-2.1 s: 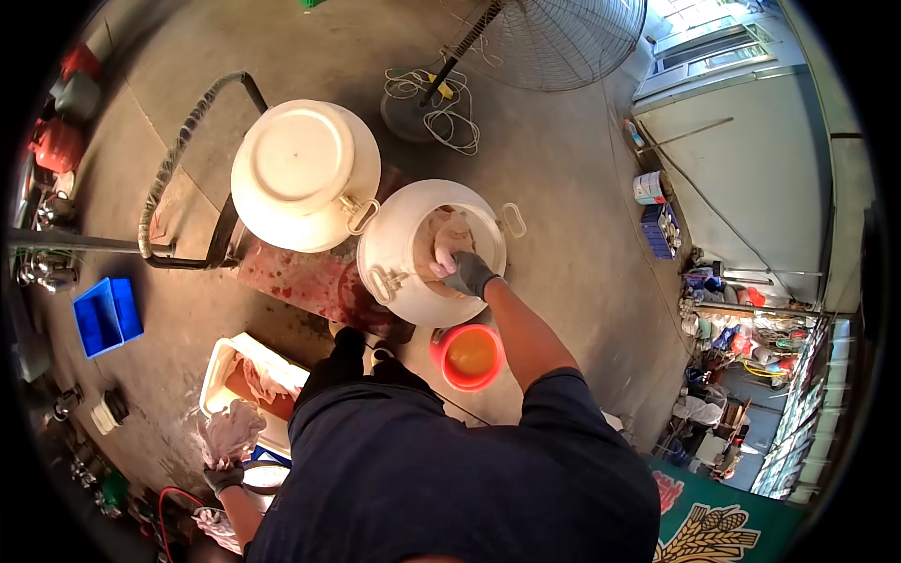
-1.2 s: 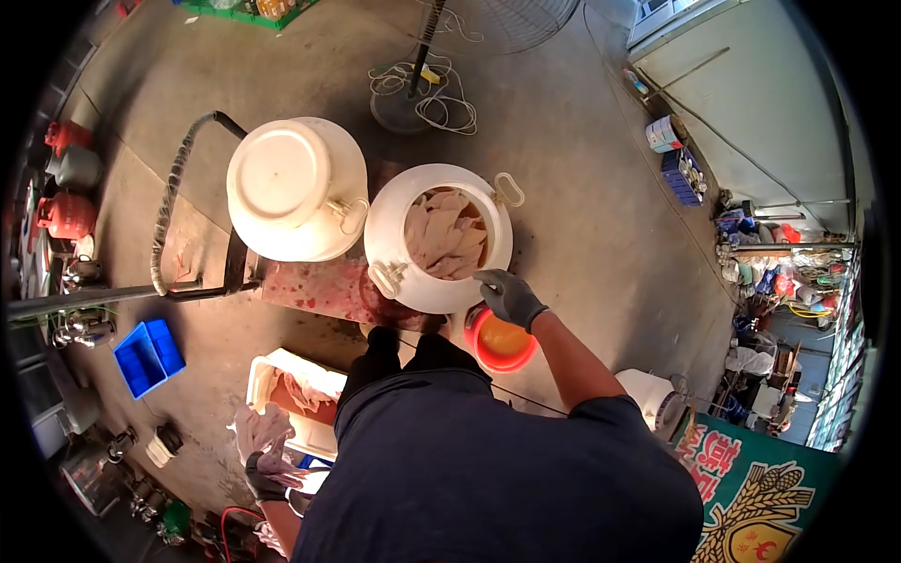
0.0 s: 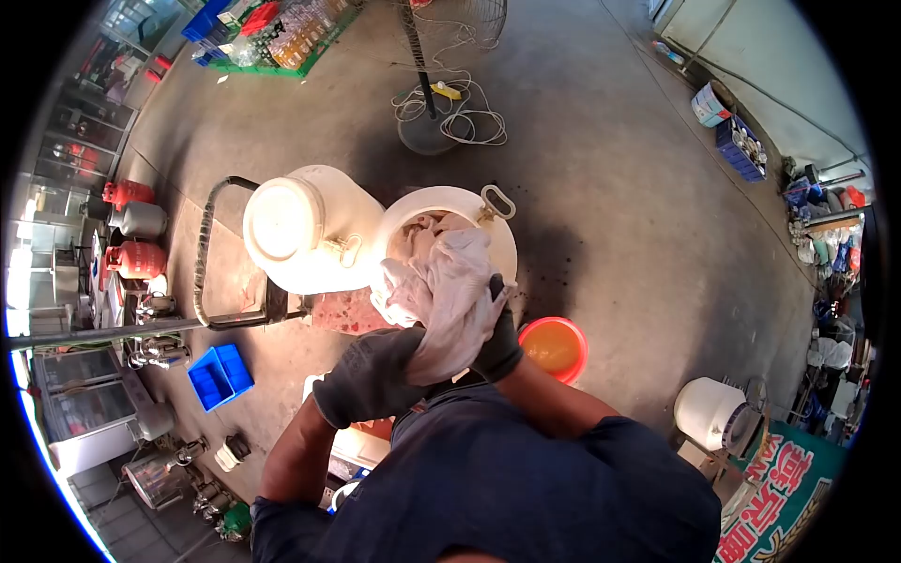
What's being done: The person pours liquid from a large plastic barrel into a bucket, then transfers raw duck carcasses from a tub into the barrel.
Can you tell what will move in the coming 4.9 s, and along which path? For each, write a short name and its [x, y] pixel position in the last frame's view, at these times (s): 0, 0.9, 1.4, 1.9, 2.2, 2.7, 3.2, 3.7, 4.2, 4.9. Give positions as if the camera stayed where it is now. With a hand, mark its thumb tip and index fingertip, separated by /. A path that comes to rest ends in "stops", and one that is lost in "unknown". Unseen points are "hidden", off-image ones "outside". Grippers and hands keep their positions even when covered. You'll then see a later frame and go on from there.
bunch of raw duck carcasses: [441, 296] [425, 260] [428, 278] [449, 235] [445, 244] [449, 247] [436, 235] [429, 232] [422, 245] [447, 255]
left hand: [430, 390]/[431, 343] [405, 295]/[397, 272] [412, 281]/[408, 271] [451, 270]/[458, 252] [473, 269]/[482, 255] [460, 277]/[465, 265] [417, 232]/[416, 209] [414, 249]/[411, 226] [428, 285]/[434, 271] [458, 246]/[461, 231]
right hand: [480, 290]/[465, 264] [450, 242]/[425, 248] [449, 275]/[442, 273] [543, 322]/[537, 319] [564, 353]/[560, 351] [589, 375]/[586, 374] [591, 375]/[587, 374] [485, 277]/[459, 285] [422, 227]/[415, 229] [558, 361]/[559, 355]

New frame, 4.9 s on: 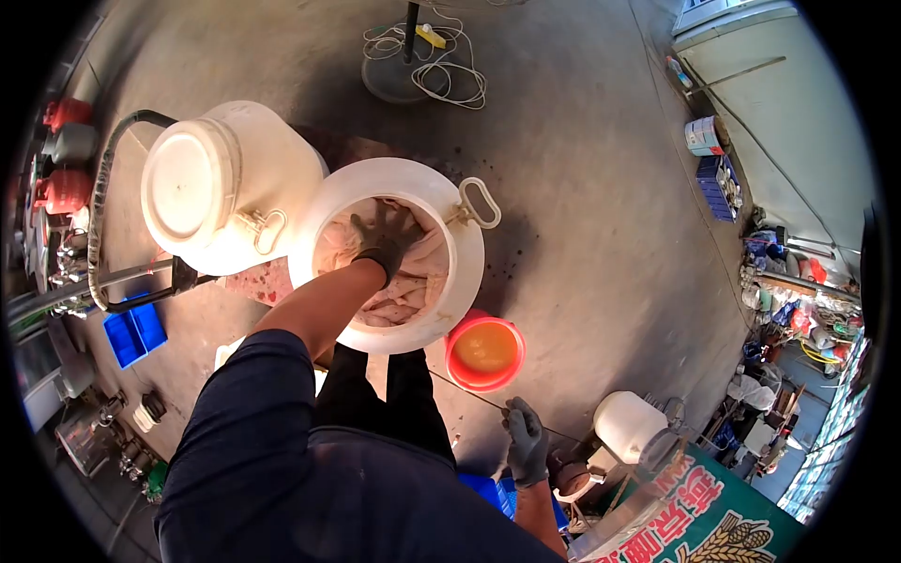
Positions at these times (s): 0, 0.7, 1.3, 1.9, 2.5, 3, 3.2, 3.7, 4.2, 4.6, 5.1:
left hand: [411, 240]/[418, 221] [392, 295]/[402, 278] [313, 494]/[315, 491] [304, 520]/[302, 514] [279, 489]/[280, 483] [305, 435]/[305, 429] [293, 432]/[293, 426] [286, 429]/[287, 424] stops
right hand: [515, 413]/[514, 401] [514, 424]/[516, 409] [453, 413]/[456, 384] [365, 502]/[359, 485] [269, 441]/[270, 427] [268, 387]/[265, 376] [266, 373]/[265, 368] [263, 370]/[265, 366] [262, 373]/[263, 366] [266, 370]/[269, 365] [271, 369]/[269, 359]

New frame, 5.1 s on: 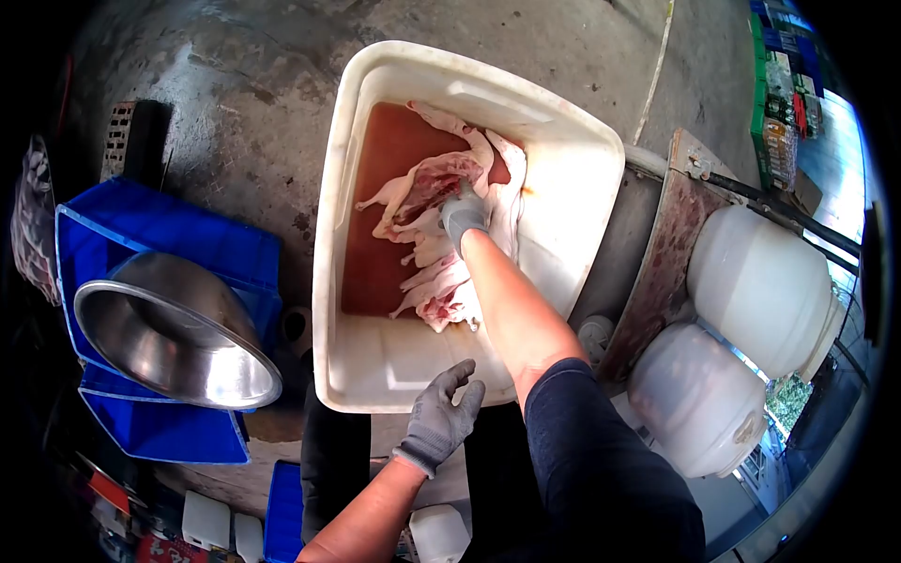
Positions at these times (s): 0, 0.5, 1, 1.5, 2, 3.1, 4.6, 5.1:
pair of raw duck carcasses: [434, 180] [434, 180] [433, 177] [445, 174] [443, 174] [432, 177] [412, 328] [411, 331]
pair of raw duck carcasses: [439, 273] [439, 273] [439, 273] [439, 273] [439, 273] [439, 273] [439, 273] [468, 231]
left hand: [479, 386]/[468, 365] [467, 382]/[455, 362] [464, 381]/[452, 360] [467, 377]/[455, 357] [467, 374]/[457, 355] [465, 368]/[454, 351] [422, 364]/[409, 362] [421, 371]/[411, 373]
right hand: [445, 195]/[457, 180] [449, 201]/[450, 189] [428, 190]/[425, 180] [422, 186]/[422, 175] [425, 189]/[419, 184] [474, 145]/[484, 144] [478, 302]/[479, 283] [479, 259]/[484, 251]

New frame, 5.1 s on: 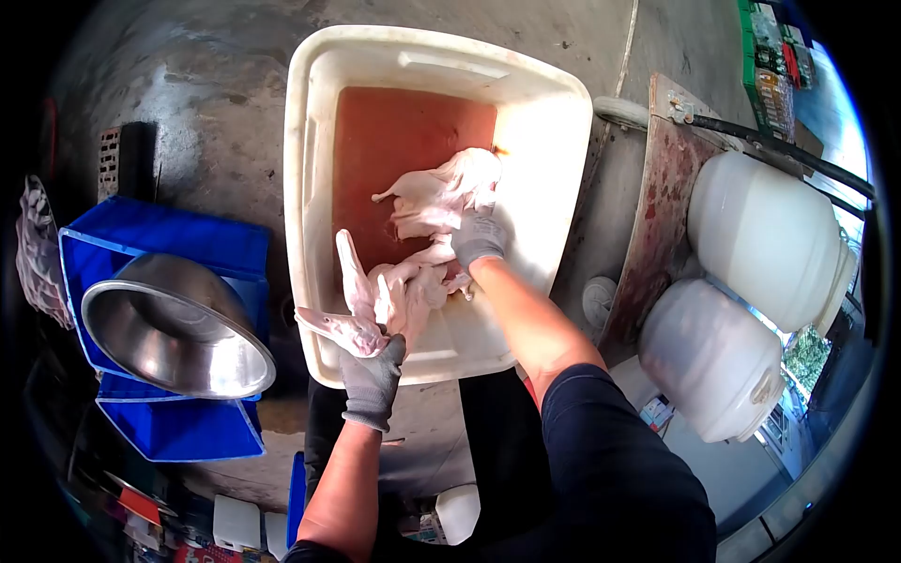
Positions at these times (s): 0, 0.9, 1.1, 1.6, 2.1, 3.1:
pair of raw duck carcasses: [387, 298] [378, 307] [369, 309] [393, 370] outside hidden
pair of raw duck carcasses: [448, 200] [444, 273] [455, 324] [576, 553] hidden hidden
left hand: [397, 337]/[388, 339] [403, 347]/[395, 348] [405, 355]/[398, 355] [431, 412]/[416, 401] outside unknown
right hand: [460, 224]/[466, 217] [463, 314]/[460, 301] [472, 374]/[471, 365] [547, 466]/[537, 446] outside unknown

